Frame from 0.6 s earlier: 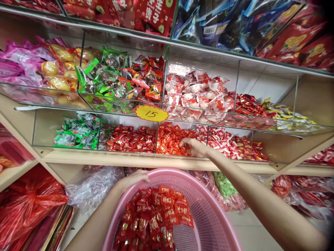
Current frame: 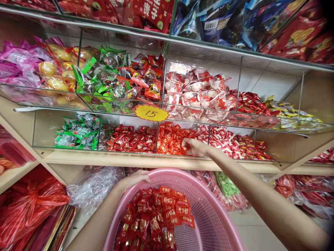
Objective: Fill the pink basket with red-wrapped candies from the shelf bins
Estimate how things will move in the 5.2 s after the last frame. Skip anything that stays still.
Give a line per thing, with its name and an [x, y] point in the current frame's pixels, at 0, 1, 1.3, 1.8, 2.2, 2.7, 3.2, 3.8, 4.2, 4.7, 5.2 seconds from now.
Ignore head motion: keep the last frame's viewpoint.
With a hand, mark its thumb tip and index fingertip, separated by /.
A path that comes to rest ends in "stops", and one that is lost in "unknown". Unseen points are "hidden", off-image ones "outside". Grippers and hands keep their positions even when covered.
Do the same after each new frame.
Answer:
handful of red-wrapped candies: hidden hidden hidden hidden hidden hidden hidden hidden [186, 148] [172, 183] [164, 188]
right hand: [188, 153]/[184, 148] [184, 141]/[186, 137] [177, 144]/[179, 139] [184, 152]/[186, 148] [187, 147]/[191, 148] [179, 148]/[181, 143] [184, 148]/[186, 145] [184, 150]/[184, 145] [184, 149]/[186, 145] [173, 194]/[174, 186] [169, 188]/[166, 186]

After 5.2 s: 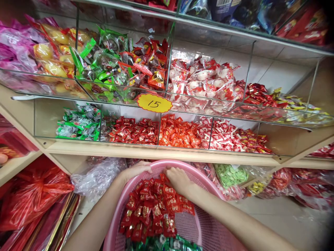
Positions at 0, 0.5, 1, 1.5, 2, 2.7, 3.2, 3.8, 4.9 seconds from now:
handful of red-wrapped candies: [165, 178] [174, 177] [174, 181] [177, 182] stops
right hand: [170, 178]/[167, 176] [181, 180]/[178, 175] [181, 184]/[180, 179] [181, 184]/[184, 179] [178, 203]/[175, 196] [179, 207]/[174, 191] [185, 201]/[177, 199] [176, 201]/[170, 197] [193, 139]/[193, 133]

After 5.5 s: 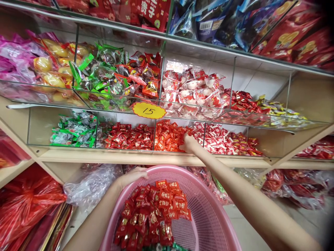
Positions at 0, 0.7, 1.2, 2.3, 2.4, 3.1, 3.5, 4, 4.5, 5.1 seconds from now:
right hand: [181, 147]/[185, 138] [180, 146]/[184, 138] [181, 146]/[184, 139] [187, 152]/[186, 147] [184, 149]/[186, 145] [188, 150]/[187, 146] [194, 152]/[184, 143] [186, 153]/[185, 147] [181, 152]/[186, 149] [182, 153]/[189, 149]

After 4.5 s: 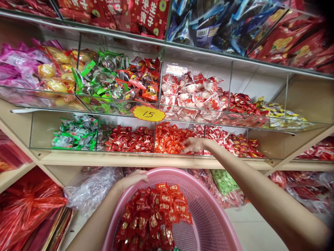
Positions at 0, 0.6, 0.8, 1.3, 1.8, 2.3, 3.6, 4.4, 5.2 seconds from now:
handful of red-wrapped candies: hidden [184, 148] [186, 146] [173, 176] [167, 189] stops
right hand: [181, 154]/[186, 151] [182, 156]/[189, 151] [183, 154]/[190, 151] [175, 183]/[177, 183] [167, 197]/[166, 191] [175, 189]/[172, 183] [183, 200]/[178, 200] [177, 160]/[178, 159] [171, 150]/[175, 150]

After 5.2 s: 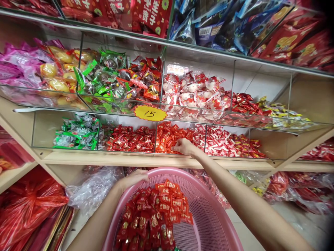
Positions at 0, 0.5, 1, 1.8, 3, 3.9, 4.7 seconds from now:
right hand: [172, 149]/[176, 150] [174, 145]/[177, 143] [161, 149]/[164, 144] [164, 148]/[167, 144] [161, 149]/[167, 149] [168, 140]/[179, 140] [162, 139]/[168, 138]

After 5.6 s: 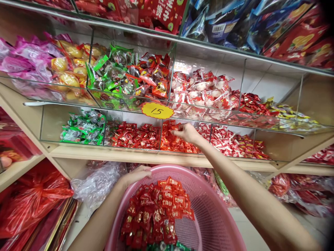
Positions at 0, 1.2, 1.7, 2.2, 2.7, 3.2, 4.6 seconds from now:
handful of red-wrapped candies: [176, 130] [167, 178] [172, 186] [176, 186] [173, 185] stops
right hand: [173, 132]/[180, 136] [171, 182]/[169, 177] [183, 202]/[179, 196] [183, 191]/[184, 188] [179, 189]/[179, 186] [183, 200]/[177, 189] [166, 141]/[169, 140]

